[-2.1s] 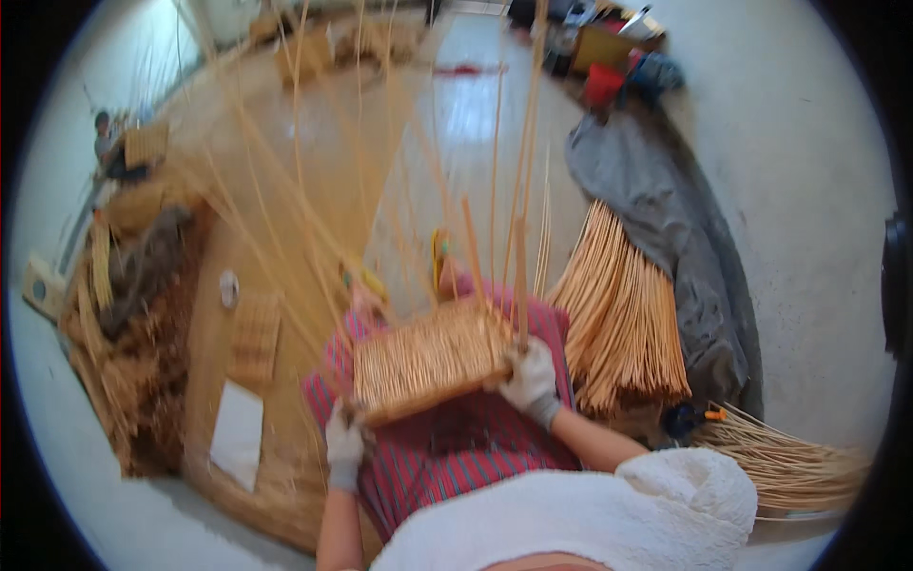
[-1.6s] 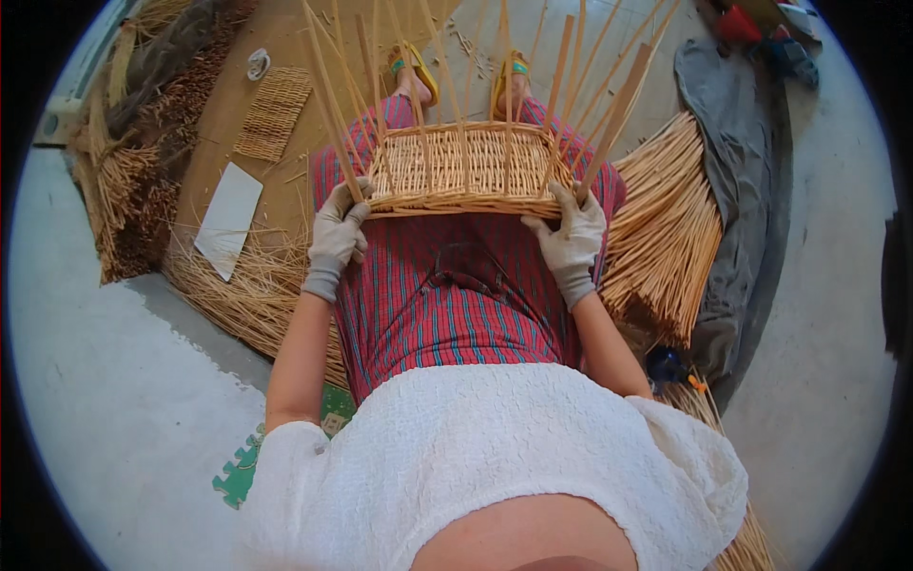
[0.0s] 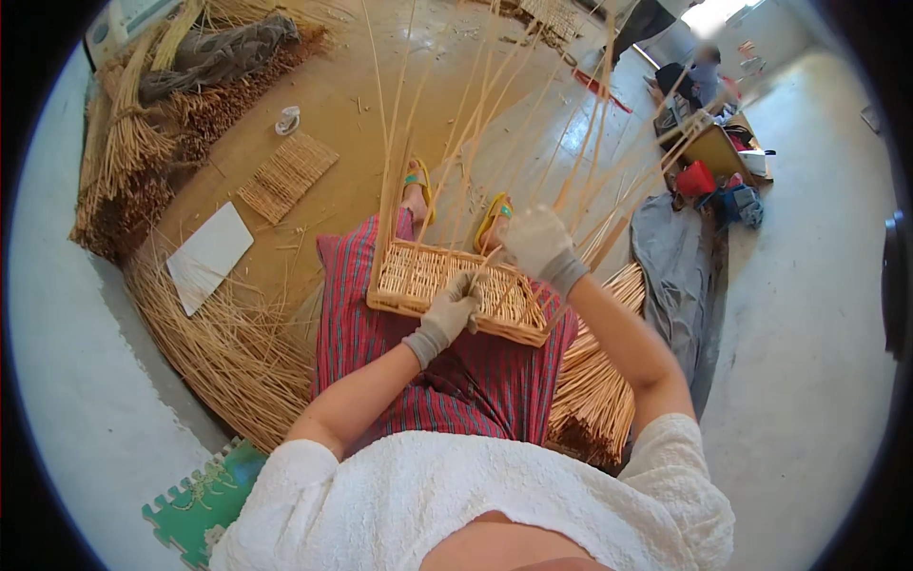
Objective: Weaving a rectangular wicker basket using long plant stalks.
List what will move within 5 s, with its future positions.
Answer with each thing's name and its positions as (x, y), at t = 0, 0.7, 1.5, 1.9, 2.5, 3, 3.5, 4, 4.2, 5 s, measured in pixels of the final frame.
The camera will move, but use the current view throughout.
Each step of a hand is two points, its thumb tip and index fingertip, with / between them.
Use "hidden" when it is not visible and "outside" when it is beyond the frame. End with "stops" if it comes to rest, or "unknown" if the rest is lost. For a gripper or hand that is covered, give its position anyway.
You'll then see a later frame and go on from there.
rectangular wicker basket with upright stakes: (459, 291) (466, 294) (457, 287) (455, 288) (466, 290) (466, 292) (478, 288) (454, 289) stops
left hand: (476, 303)/(485, 278) (421, 279)/(412, 247) (424, 296)/(422, 272) (412, 275)/(417, 267) (404, 280)/(405, 264) (400, 285)/(396, 264) (430, 290)/(422, 257) (481, 272)/(484, 281) (471, 275)/(476, 285) (476, 284)/(480, 283)
right hand: (509, 261)/(514, 256) (446, 228)/(424, 223) (388, 132)/(378, 157) (532, 256)/(559, 236) (585, 209)/(564, 234) (659, 150)/(644, 167) (594, 209)/(580, 197) (584, 234)/(583, 225) (510, 233)/(520, 219) (599, 157)/(584, 163)

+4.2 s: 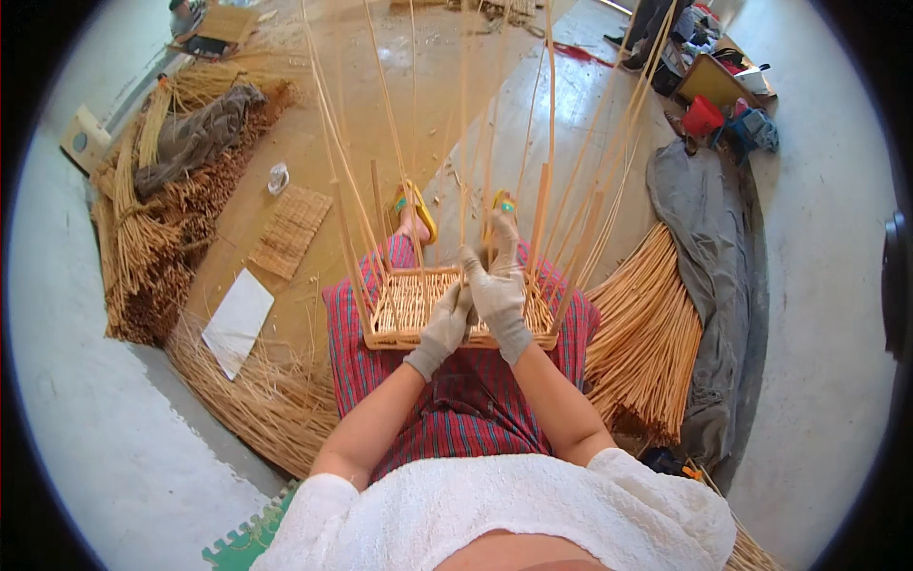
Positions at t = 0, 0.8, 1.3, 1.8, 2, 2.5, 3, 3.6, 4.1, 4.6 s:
left hand: (468, 291)/(478, 298) (474, 298)/(480, 295) (475, 300)/(480, 299) (485, 313)/(472, 294) (480, 310)/(473, 295) (480, 308)/(471, 299) (481, 306)/(472, 301) (480, 316)/(472, 300) (482, 318)/(477, 298) (348, 298)/(363, 292)
right hand: (487, 241)/(497, 222) (563, 130)/(547, 143) (525, 238)/(524, 234) (546, 212)/(526, 238) (549, 192)/(524, 214) (579, 106)/(554, 133) (602, 113)/(566, 125) (512, 266)/(497, 280) (508, 278)/(496, 291) (545, 301)/(547, 295)

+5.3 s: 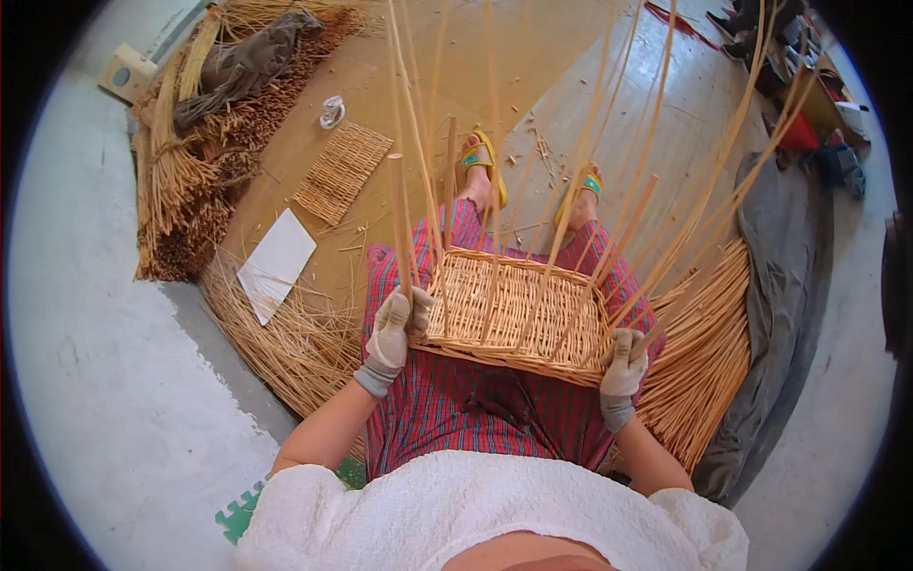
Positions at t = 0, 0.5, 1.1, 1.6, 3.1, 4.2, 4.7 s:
left hand: (402, 296)/(429, 305) (400, 294)/(429, 301) (405, 291)/(423, 296) (423, 296)/(423, 295) (401, 291)/(427, 291) (391, 292)/(416, 291) (421, 291)/(423, 290)
right hand: (629, 332)/(616, 336) (619, 324)/(617, 324) (615, 323)/(613, 321) (610, 327)/(614, 325) (617, 325)/(618, 322) (604, 321)/(606, 321) (605, 320)/(607, 320)

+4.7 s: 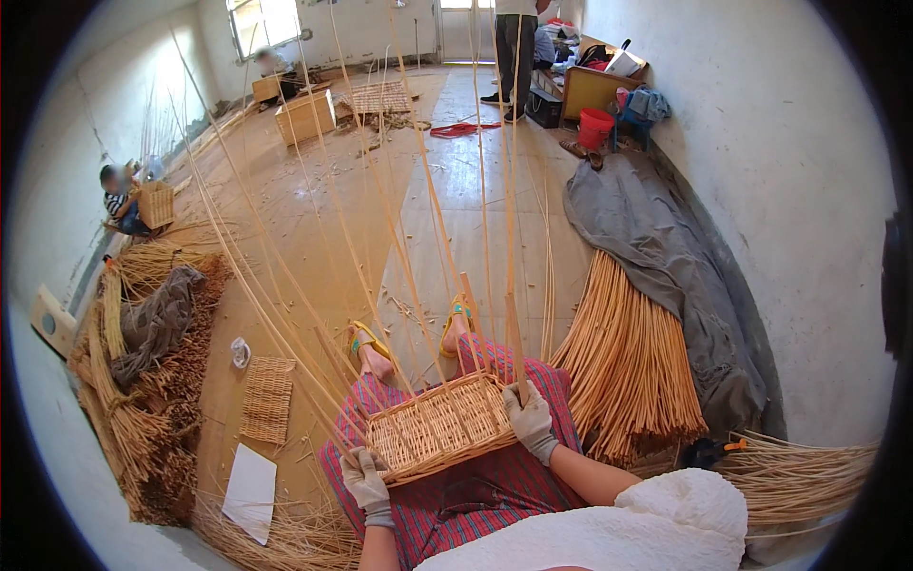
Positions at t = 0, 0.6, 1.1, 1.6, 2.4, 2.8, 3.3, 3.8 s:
right hand: (507, 392)/(511, 392) (573, 168)/(567, 155) (572, 136)/(575, 126) (578, 148)/(582, 123) (580, 160)/(581, 141) (564, 150)/(587, 138) (575, 131)/(588, 131) (574, 104)/(590, 114)

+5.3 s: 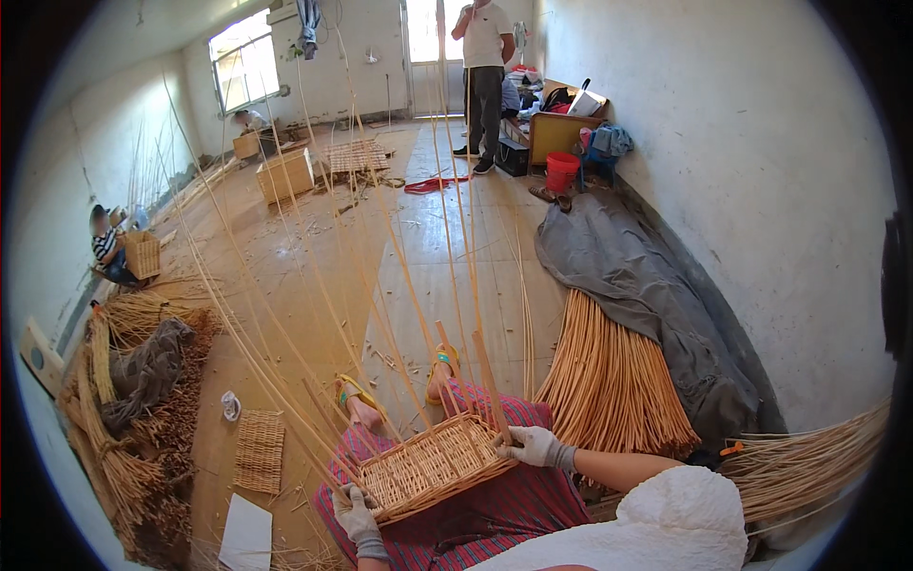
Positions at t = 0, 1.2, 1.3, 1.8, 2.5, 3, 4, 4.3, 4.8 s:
rectangular wicker basket with upright stakes: (432, 468) (427, 471) (417, 470) stops
small black device with cable: hidden hidden hidden hidden outside outside outside outside (721, 559)
left hand: (351, 487)/(351, 487) (340, 488)/(332, 487) (336, 484)/(329, 480) (330, 467)/(327, 465) stops
right hand: (499, 452)/(497, 446) (583, 475)/(579, 462) (719, 501)/(717, 495) outside outside outside outside outside outside/(741, 548)

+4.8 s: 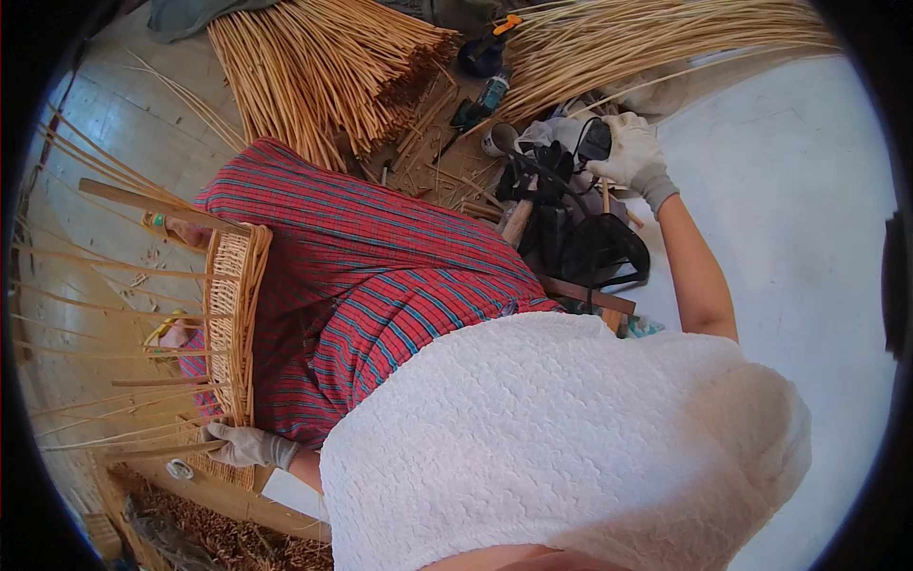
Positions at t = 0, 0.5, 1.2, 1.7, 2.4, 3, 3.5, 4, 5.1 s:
rectangular wicker basket with upright stakes: (234, 328) (239, 320) (240, 320) (231, 311) (244, 311) (246, 313) (240, 315) (238, 316) (235, 321)
small black device with cable: (595, 140) (637, 192) hidden hidden hidden hidden hidden hidden hidden
left hand: (208, 426)/(204, 428) (212, 423)/(205, 425) (215, 426)/(209, 431) (236, 395)/(207, 405) (280, 374)/(249, 376) (279, 377)/(248, 378) (285, 365)/(254, 361) (287, 356)/(256, 357) (268, 355)/(238, 346)
right hand: (596, 164)/(611, 123) (637, 215)/(656, 191) (596, 199)/(599, 176) (379, 117)/(378, 109) (341, 131)/(346, 121) (322, 130)/(323, 126) (310, 128)/(316, 124) (313, 115)/(323, 111) (243, 185)/(243, 184)

